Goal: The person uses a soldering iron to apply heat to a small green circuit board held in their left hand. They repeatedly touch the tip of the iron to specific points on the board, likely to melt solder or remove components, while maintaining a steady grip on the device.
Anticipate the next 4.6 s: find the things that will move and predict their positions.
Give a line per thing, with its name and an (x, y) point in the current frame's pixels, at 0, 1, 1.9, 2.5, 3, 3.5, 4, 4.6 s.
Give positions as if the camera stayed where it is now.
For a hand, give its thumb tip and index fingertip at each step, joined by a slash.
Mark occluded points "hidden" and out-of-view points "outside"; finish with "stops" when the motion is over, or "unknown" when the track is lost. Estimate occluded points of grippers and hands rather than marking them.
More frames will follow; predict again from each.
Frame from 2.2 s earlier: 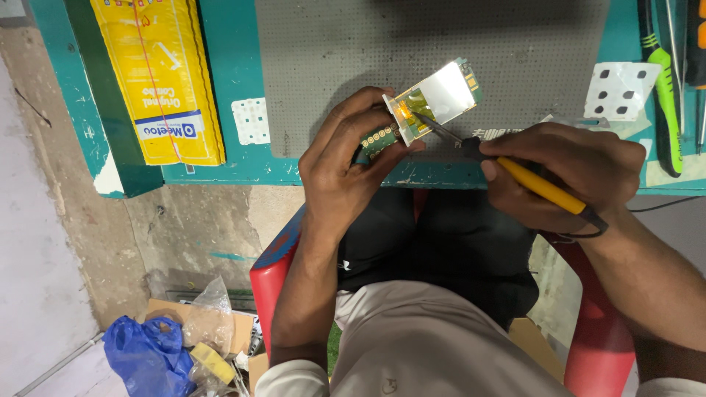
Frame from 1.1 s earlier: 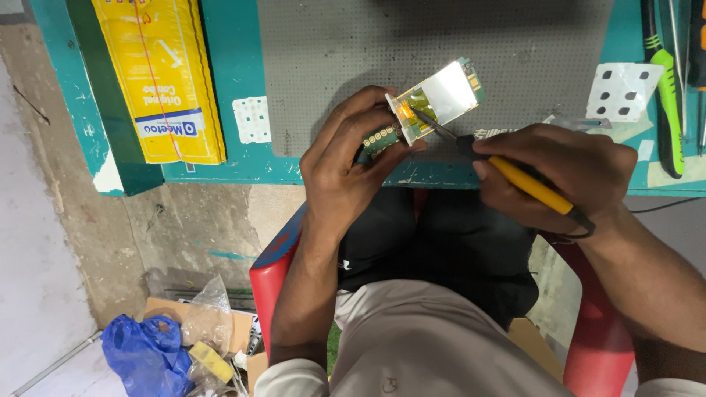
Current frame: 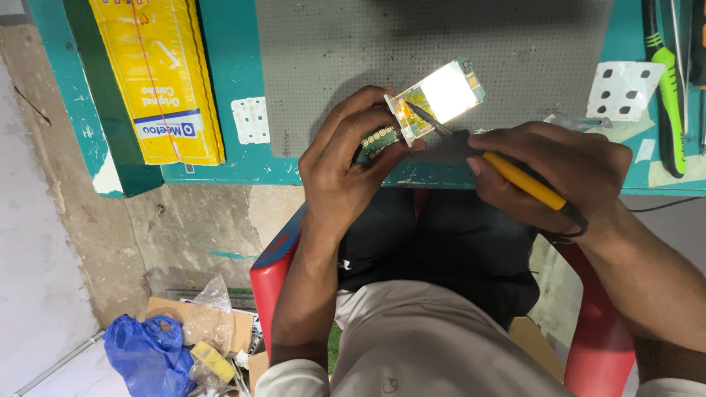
right hand: (471, 158)/(479, 134) (478, 159)/(484, 140) (477, 157)/(483, 137) (479, 154)/(484, 135) (477, 155)/(490, 141) (484, 157)/(495, 138) stops

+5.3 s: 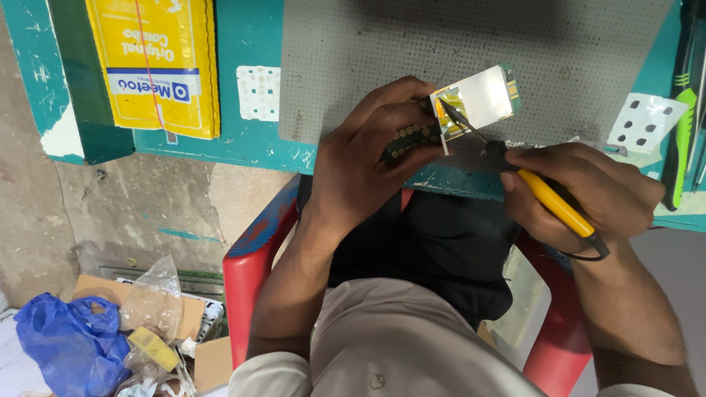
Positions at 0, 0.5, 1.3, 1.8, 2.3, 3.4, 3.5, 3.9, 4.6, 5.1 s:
right hand: (507, 163)/(525, 147) (507, 159)/(522, 144) (509, 162)/(527, 146) (508, 163)/(527, 147) (509, 163)/(528, 149) (509, 163)/(534, 153) stops

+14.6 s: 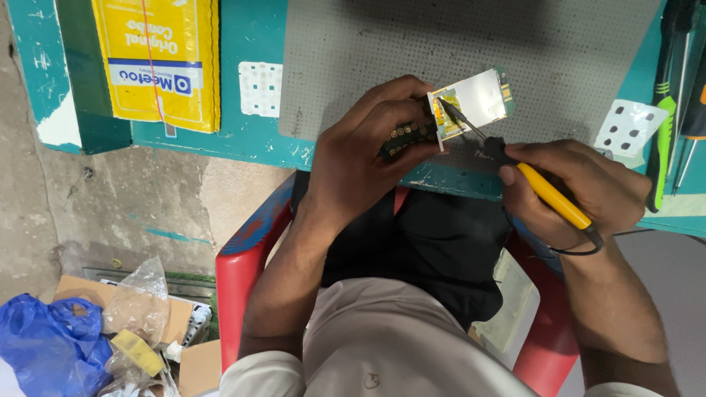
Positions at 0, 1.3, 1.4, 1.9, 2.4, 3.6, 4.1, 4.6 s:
green circuit board with attached display: (446, 116) (445, 115) (445, 115) (445, 115) (446, 116) (446, 116) (429, 114) (431, 124)
yellow-handled soldering iron: (523, 170) (520, 170) (521, 171) (517, 171) (520, 172) (544, 188) (521, 194) (521, 192)
left hand: (439, 151)/(423, 113) (439, 150)/(424, 112) (439, 151)/(423, 113) (439, 150)/(424, 111) (438, 150)/(424, 112) (433, 152)/(415, 114) (423, 157)/(396, 99) (428, 158)/(402, 103)
right hand: (503, 157)/(521, 145) (500, 158)/(519, 143) (501, 158)/(520, 143) (498, 160)/(515, 145) (501, 159)/(518, 144) (528, 181)/(553, 167) (511, 189)/(531, 176) (509, 183)/(527, 173)

